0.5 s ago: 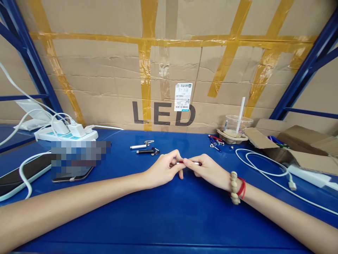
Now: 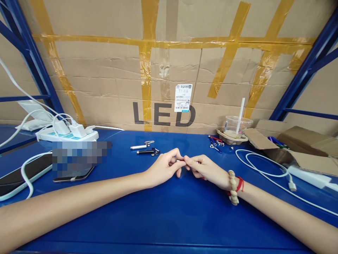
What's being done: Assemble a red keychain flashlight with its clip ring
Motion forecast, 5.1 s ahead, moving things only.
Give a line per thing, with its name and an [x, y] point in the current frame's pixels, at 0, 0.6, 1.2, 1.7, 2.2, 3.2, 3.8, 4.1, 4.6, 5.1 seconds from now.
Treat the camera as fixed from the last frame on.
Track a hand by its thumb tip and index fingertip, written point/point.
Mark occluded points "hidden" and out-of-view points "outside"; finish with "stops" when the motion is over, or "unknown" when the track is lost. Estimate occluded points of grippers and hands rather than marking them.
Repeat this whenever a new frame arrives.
left hand: [187, 162]/[180, 165] [190, 160]/[183, 165] [170, 142]/[176, 151] [171, 145]/[177, 152] [172, 146]/[177, 154] [172, 147]/[177, 155] [173, 147]/[177, 154] [172, 147]/[178, 156] stops
right hand: [184, 155]/[191, 171] [183, 155]/[188, 171] [182, 157]/[183, 169] [182, 158]/[183, 169] [182, 158]/[185, 170] [180, 158]/[185, 170] [181, 158]/[186, 169] [182, 157]/[185, 169] [180, 158]/[183, 170] [179, 163]/[183, 172]

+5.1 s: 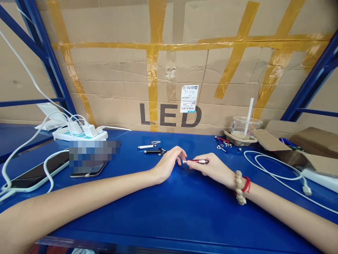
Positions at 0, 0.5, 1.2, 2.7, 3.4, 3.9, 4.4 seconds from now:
left hand: [181, 149]/[185, 157] [180, 149]/[186, 159] [181, 149]/[186, 159] [181, 149]/[186, 159] [174, 144]/[183, 151] stops

